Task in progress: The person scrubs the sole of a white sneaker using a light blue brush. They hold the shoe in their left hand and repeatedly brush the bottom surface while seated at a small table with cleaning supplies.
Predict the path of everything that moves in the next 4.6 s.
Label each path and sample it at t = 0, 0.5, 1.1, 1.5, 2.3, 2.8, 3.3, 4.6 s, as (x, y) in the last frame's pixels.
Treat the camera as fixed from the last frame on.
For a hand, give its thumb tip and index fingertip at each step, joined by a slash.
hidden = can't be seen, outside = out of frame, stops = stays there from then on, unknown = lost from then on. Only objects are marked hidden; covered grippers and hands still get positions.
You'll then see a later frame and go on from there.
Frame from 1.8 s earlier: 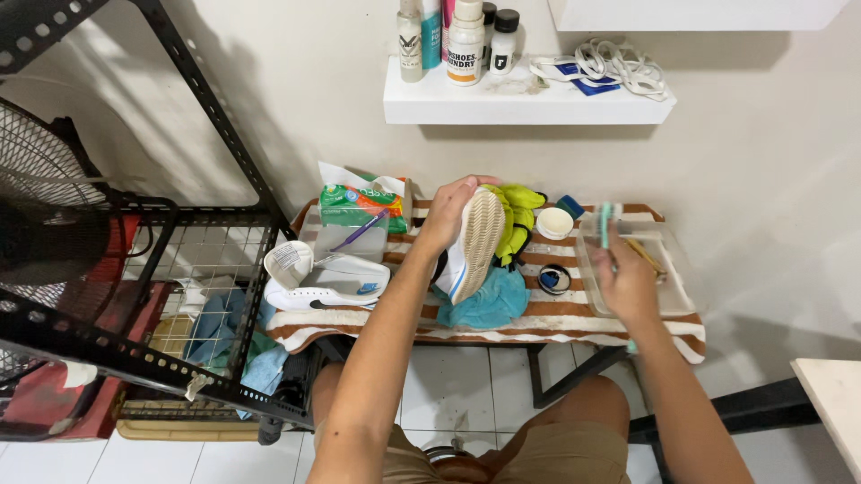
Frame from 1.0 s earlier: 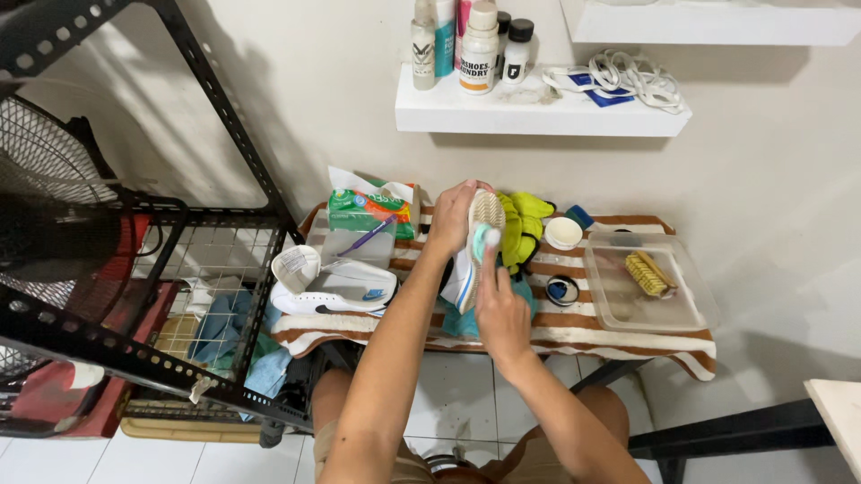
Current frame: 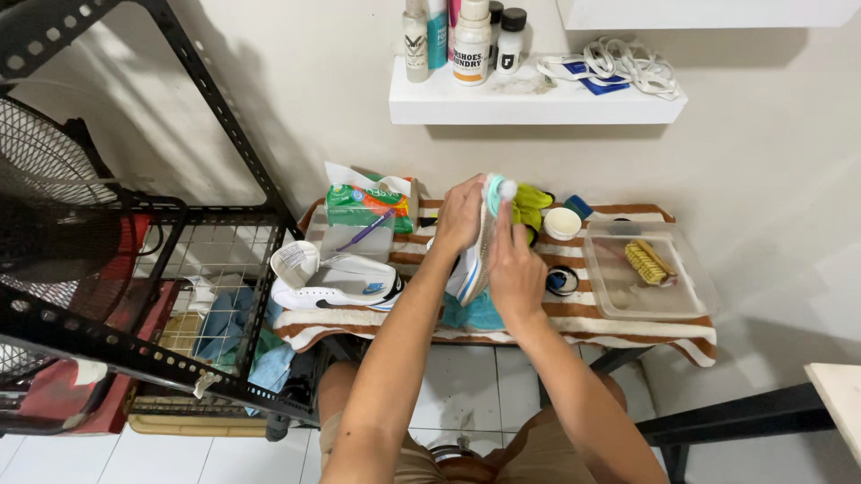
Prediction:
light blue long-handled brush: (498, 202) (486, 244) (494, 229) (495, 233) (493, 227) (490, 249) (500, 211) (505, 232)
right hand: (499, 233)/(501, 201) (487, 273)/(490, 243) (488, 257)/(494, 230) (492, 262)/(496, 233) (489, 256)/(491, 229) (488, 276)/(491, 250) (497, 235)/(501, 207) (496, 255)/(505, 227)

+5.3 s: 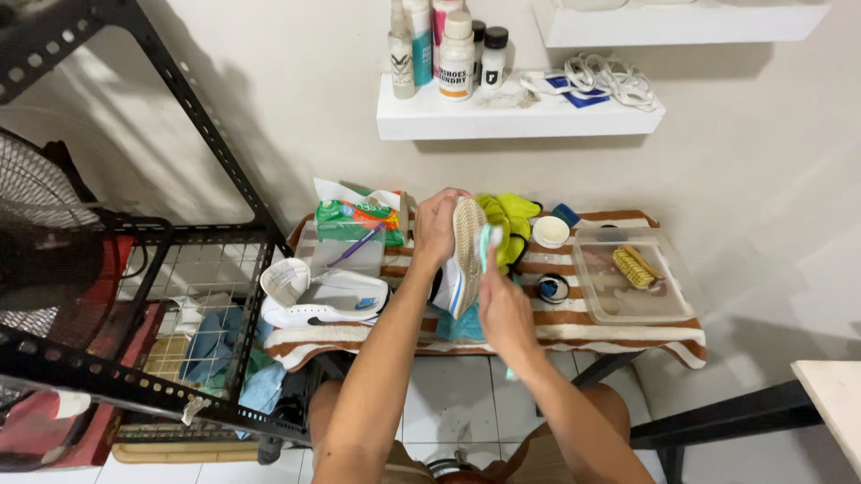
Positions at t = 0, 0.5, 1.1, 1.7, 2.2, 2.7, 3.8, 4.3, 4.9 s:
light blue long-handled brush: (487, 253) (492, 259) (504, 260) (493, 255) (500, 242) (496, 237) (501, 238) (493, 246) (506, 248)
left hand: (452, 192)/(472, 195) (462, 199)/(478, 197) (473, 201)/(488, 202) (458, 204)/(474, 201) (464, 207)/(479, 206) (461, 210)/(475, 206) (469, 212)/(480, 210) (458, 208)/(472, 206) (477, 213)/(490, 211)
right hand: (478, 282)/(485, 246) (480, 285)/(493, 254) (485, 278)/(496, 289) (475, 287)/(491, 258) (491, 267)/(503, 252) (488, 264)/(496, 247) (496, 275)/(511, 240) (485, 282)/(504, 247) (495, 273)/(511, 250)

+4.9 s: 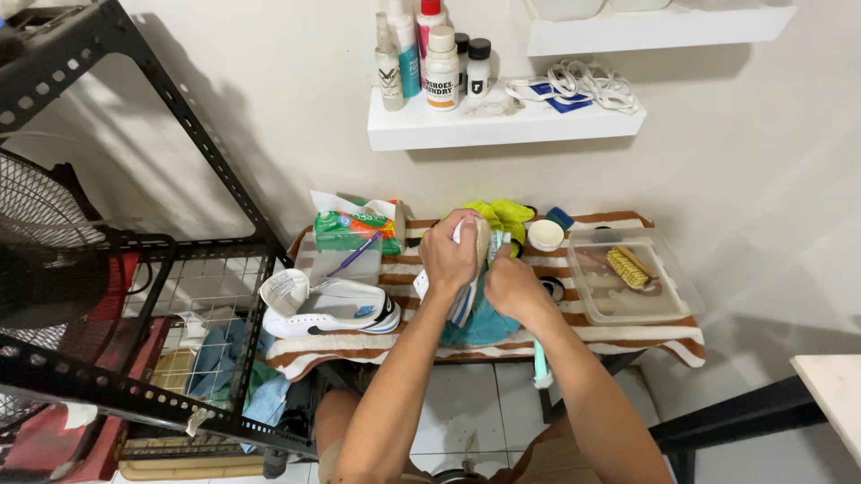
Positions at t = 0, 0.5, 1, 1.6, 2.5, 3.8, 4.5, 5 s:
light blue long-handled brush: (499, 251) (495, 257) (493, 257) (536, 230) (627, 286) (622, 264) (522, 275) (491, 264)
left hand: (468, 218)/(481, 216) (461, 216)/(474, 214) (462, 218)/(476, 215) (444, 210)/(461, 210) (463, 200)/(484, 209) (450, 201)/(467, 204) (465, 209)/(480, 211) (449, 215)/(464, 215)
right hand: (489, 277)/(505, 253) (486, 281)/(503, 254) (489, 296)/(502, 260) (526, 249)/(538, 230) (621, 290)/(616, 287) (617, 271)/(618, 264) (526, 284)/(515, 268) (486, 274)/(491, 252)

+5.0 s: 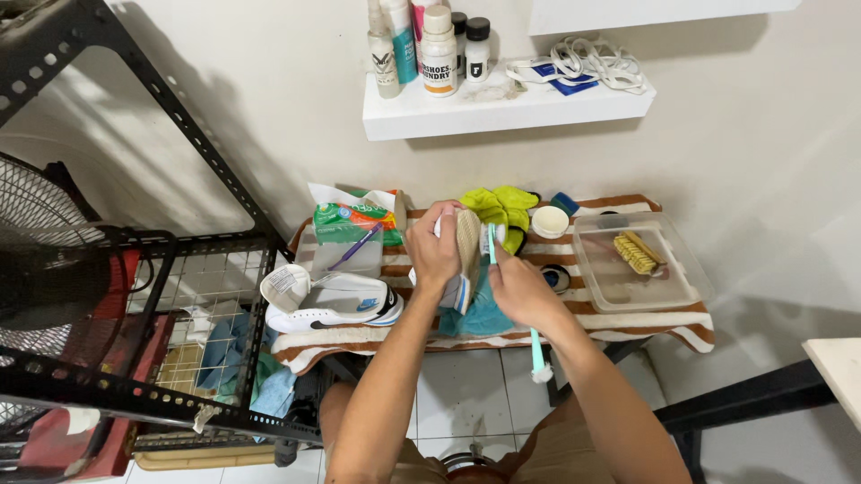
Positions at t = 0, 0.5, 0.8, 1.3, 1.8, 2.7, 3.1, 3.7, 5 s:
right hand: (488, 266)/(493, 243) (486, 257)/(490, 242) (479, 275)/(486, 255) (479, 280)/(481, 281) (478, 270)/(486, 246) (480, 265)/(489, 245) (481, 292)/(488, 278) (486, 290)/(494, 279) (472, 310)/(486, 262)

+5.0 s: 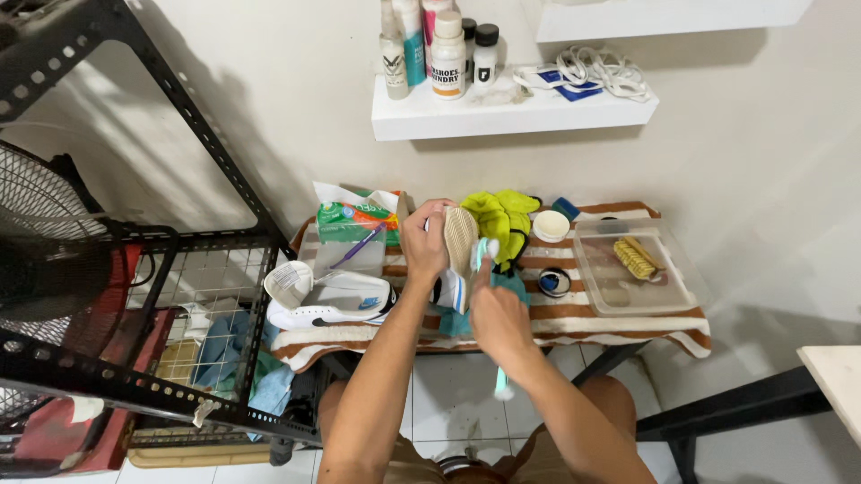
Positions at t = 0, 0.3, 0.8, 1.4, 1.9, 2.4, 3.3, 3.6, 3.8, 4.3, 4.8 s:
light blue long-handled brush: (482, 261) (488, 248) (484, 260) (491, 253) (491, 254) (493, 255) (478, 264) (546, 270) (622, 250) (634, 275) (622, 270)
left hand: (439, 206)/(457, 203) (443, 204)/(460, 201) (444, 204)/(462, 201) (457, 205)/(472, 200) (454, 207)/(470, 204) (456, 207)/(472, 204) (442, 205)/(461, 201) (433, 206)/(452, 203) (440, 203)/(462, 203) (443, 204)/(464, 211) (448, 203)/(468, 212)
right hand: (475, 310)/(489, 263) (486, 297)/(492, 250) (479, 308)/(490, 273) (489, 281)/(497, 251) (484, 282)/(493, 262) (492, 284)/(493, 267) (471, 305)/(472, 289) (545, 298)/(545, 262) (628, 271)/(620, 245) (644, 280)/(624, 263) (641, 280)/(617, 254)

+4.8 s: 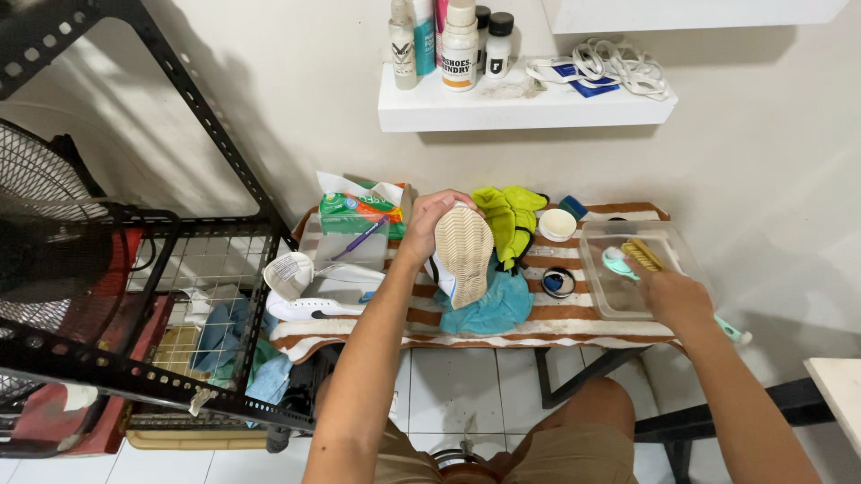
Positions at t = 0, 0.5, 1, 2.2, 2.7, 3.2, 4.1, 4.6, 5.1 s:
white sneaker with tan sole: (461, 254) (460, 252) (461, 250) (470, 245) (471, 244) (475, 242) (467, 245) stops
light blue long-handled brush: (628, 272) (652, 264) (671, 259) (478, 274) (478, 272) (475, 251) (473, 279) (482, 292) (489, 267)
left hand: (453, 198)/(473, 207) (451, 198)/(472, 207) (449, 195)/(471, 205) (470, 187)/(488, 193) (472, 185)/(490, 194) (479, 187)/(498, 194) (467, 183)/(479, 194) (465, 184)/(484, 190) (467, 187)/(486, 193)
right hand: (647, 283)/(624, 256) (660, 279)/(653, 248) (673, 274)/(677, 245) (491, 293)/(478, 278) (495, 289)/(479, 274) (491, 273)/(476, 252) (496, 302)/(475, 279) (498, 314)/(485, 293) (501, 295)/(492, 266)

